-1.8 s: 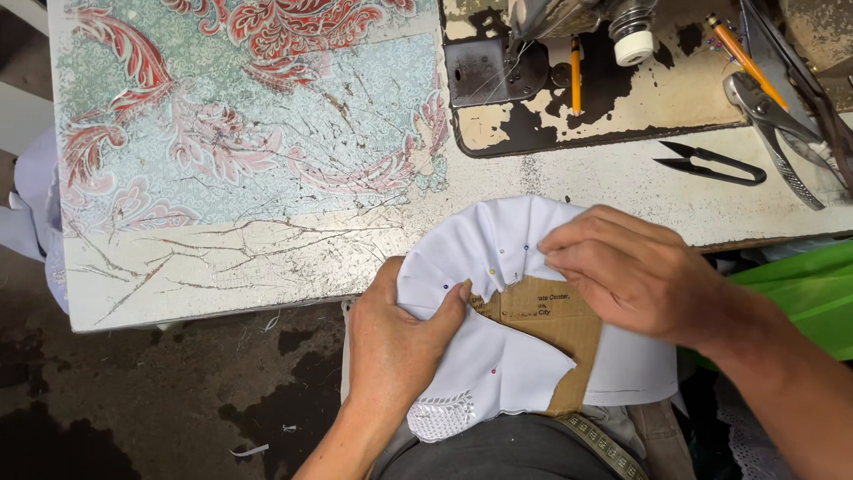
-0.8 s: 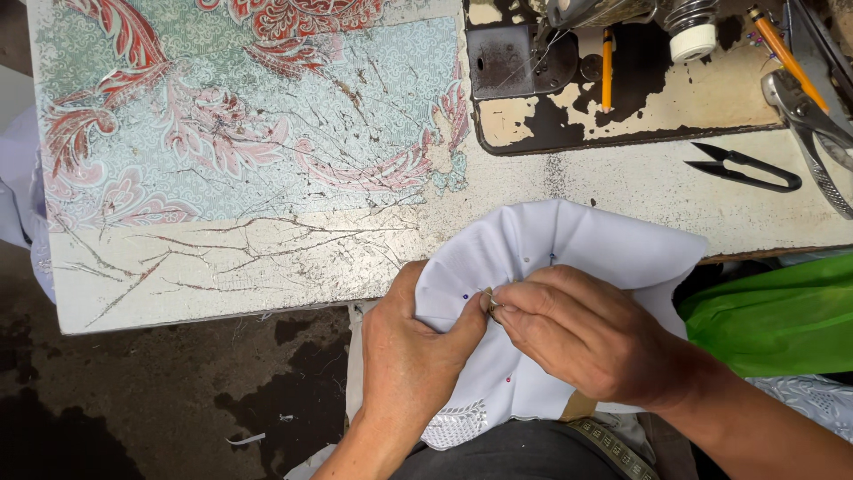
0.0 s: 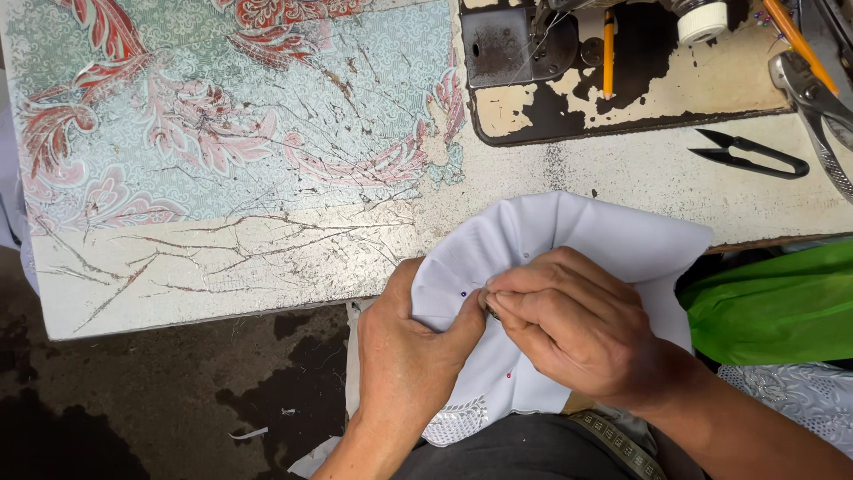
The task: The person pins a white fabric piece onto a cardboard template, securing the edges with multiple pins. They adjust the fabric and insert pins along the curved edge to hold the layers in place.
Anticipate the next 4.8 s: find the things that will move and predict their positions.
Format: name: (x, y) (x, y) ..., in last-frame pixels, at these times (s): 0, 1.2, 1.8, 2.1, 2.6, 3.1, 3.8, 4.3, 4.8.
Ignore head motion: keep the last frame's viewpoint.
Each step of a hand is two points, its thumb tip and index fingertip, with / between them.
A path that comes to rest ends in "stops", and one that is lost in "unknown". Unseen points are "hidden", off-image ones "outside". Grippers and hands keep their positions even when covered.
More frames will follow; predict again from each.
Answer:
brown cardboard template: (577, 401) hidden (574, 395) (576, 399) (518, 325) (504, 319) (574, 325) (596, 334) (583, 321)
yellow-headed pin: hidden hidden hidden hidden hidden (457, 324) (445, 311) stops
left hand: (483, 297)/(452, 297) (481, 299)/(455, 279) (478, 303)/(454, 272) (480, 307)/(455, 269) (480, 305)/(455, 273) (483, 306)/(451, 255) (435, 325)/(388, 267) (429, 337)/(389, 283) (432, 336)/(394, 279)
right hand: (490, 301)/(509, 303) (491, 296)/(514, 310) (480, 301)/(487, 299) (498, 305)/(480, 294) (495, 304)/(484, 296) (484, 286)/(495, 280) (596, 370)/(592, 358) (605, 407)/(593, 395) (599, 373)/(575, 358)

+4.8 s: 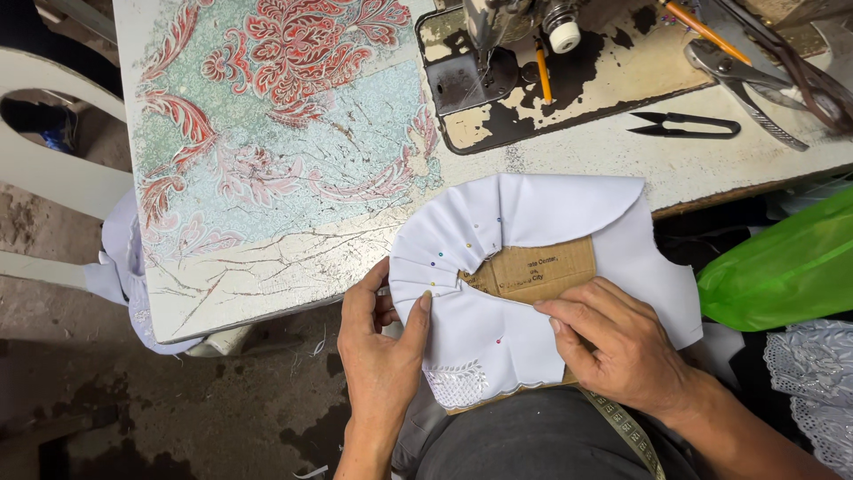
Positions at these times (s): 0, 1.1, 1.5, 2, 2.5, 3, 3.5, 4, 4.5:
white pleated fabric piece: (450, 259) (456, 251) (459, 246) (467, 243) (461, 252) (471, 259) (457, 271) (442, 269) (429, 272)
brown cardboard template: (540, 273) (521, 260) (521, 261) (521, 261) (559, 252) (576, 270) (572, 281) (551, 270) (585, 386)
left hand: (422, 303)/(389, 263) (421, 255)/(397, 246) (430, 246)/(400, 236) (444, 237)/(412, 225) (442, 234)/(436, 241) (456, 230)/(441, 249) (443, 241)/(433, 249) (422, 235)/(420, 244) (396, 228)/(404, 235)
right hand: (559, 314)/(539, 305) (533, 281)/(519, 276) (538, 278)/(520, 273) (541, 280)/(519, 273) (494, 284)/(482, 274) (489, 282)/(499, 276) (473, 292)/(473, 289) (495, 318)/(471, 268) (532, 293)/(470, 289)

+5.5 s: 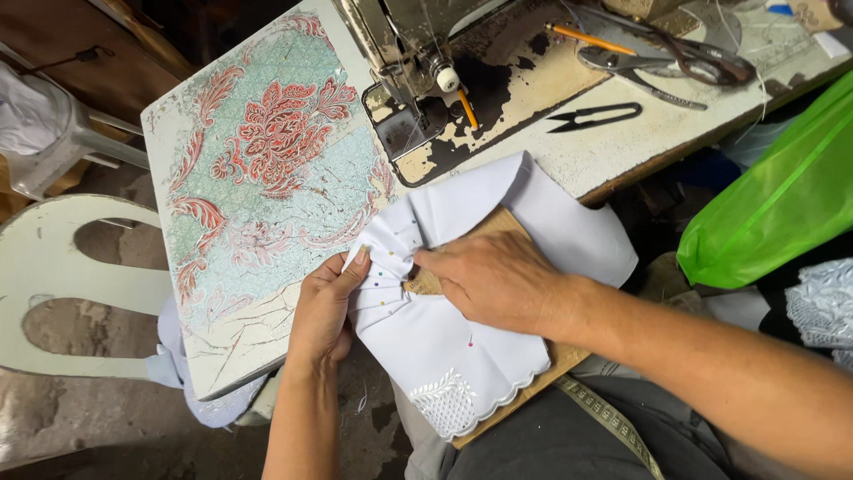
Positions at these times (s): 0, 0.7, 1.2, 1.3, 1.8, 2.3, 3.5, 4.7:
brown cardboard template: (500, 233) (491, 234) (486, 234) (483, 234) (486, 236) (489, 234) (492, 236) (471, 236)
left hand: (370, 247)/(378, 257) (376, 253)/(383, 259) (379, 253)/(384, 264) (377, 253)/(384, 265) (378, 254)/(385, 261) (393, 268)/(389, 263) stops
right hand: (445, 273)/(413, 257) (412, 286)/(417, 273) (407, 270)/(413, 268) (411, 271)/(416, 273) (407, 266)/(421, 276) (413, 269)/(425, 276) (406, 261)/(409, 264) (445, 275)/(414, 254)

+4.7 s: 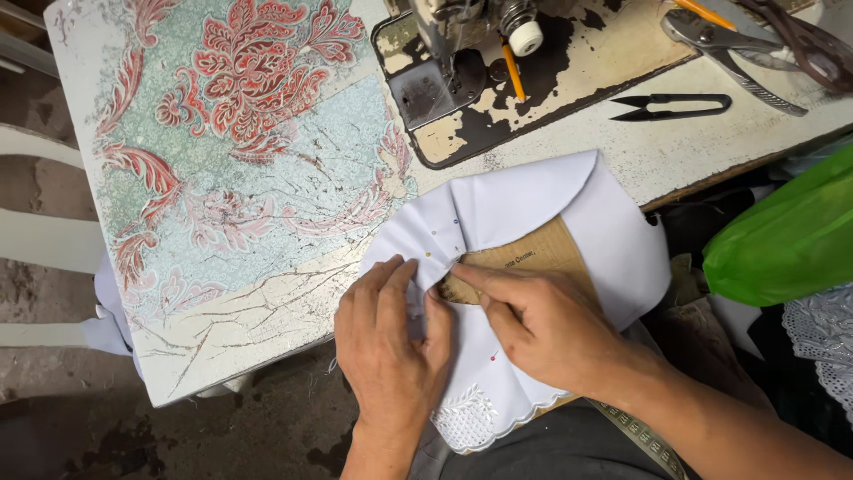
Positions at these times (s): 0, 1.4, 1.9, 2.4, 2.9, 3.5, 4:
white pleated fabric piece: (429, 267) (425, 261) (420, 254) (417, 253) stops
brown cardboard template: (533, 260) (542, 254) (522, 245) (505, 237) (522, 232) (514, 247) (520, 243)
left hand: (431, 289)/(410, 262) (427, 298)/(408, 267) (420, 289)/(401, 256) (412, 276)/(396, 248) (403, 264)/(400, 240) (394, 266)/(397, 245) (401, 261)/(402, 243)
right hand: (490, 299)/(449, 267) (459, 305)/(437, 272) (441, 295)/(428, 295) (442, 283)/(447, 308) (436, 267)/(437, 285) (423, 274)/(445, 300) (435, 266)/(445, 293)

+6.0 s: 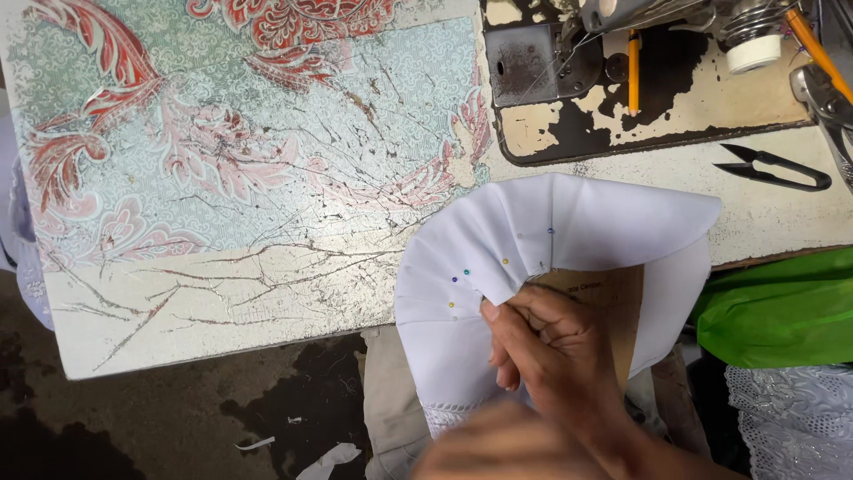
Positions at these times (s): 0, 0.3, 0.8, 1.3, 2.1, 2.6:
white pleated fabric piece: (477, 277) (475, 285) (471, 280) (465, 279) (472, 283) (505, 294)
brown cardboard template: (606, 300) (596, 287) (518, 292) (645, 376) (634, 363) (648, 324)
right hand: (492, 311)/(508, 349) (504, 320)/(515, 290) (516, 248)/(499, 242) (511, 238)/(496, 231) (522, 265)/(504, 252) (555, 327)/(529, 303)

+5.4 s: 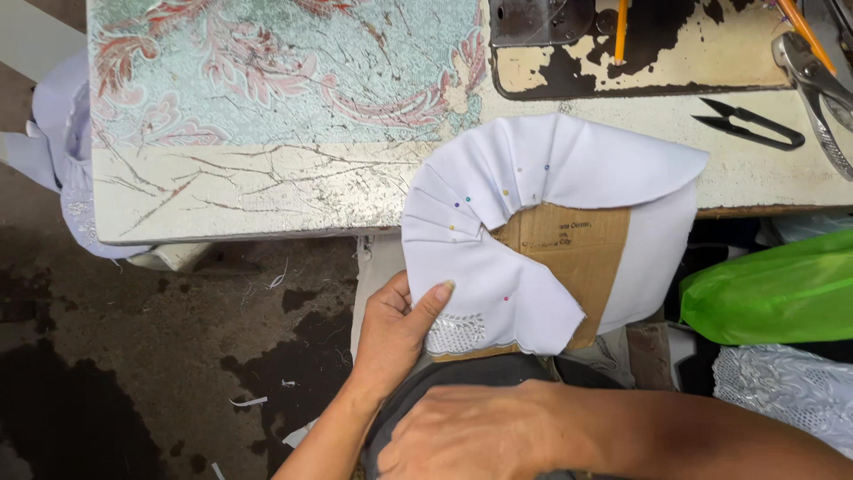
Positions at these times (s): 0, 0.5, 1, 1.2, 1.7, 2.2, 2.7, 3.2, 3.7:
white pleated fabric piece: (473, 216) (392, 184) (410, 198) (408, 202) (418, 207) stops
brown cardboard template: (566, 251) (512, 230) (516, 245) (517, 239) stops
left hand: (446, 287)/(450, 275) (375, 273)/(381, 248) (393, 274)/(400, 257) (397, 272)/(401, 257) (399, 283)/(407, 258) (402, 280)/(411, 259) (402, 279)/(412, 259) (404, 280)/(409, 260) (404, 282)/(404, 262)

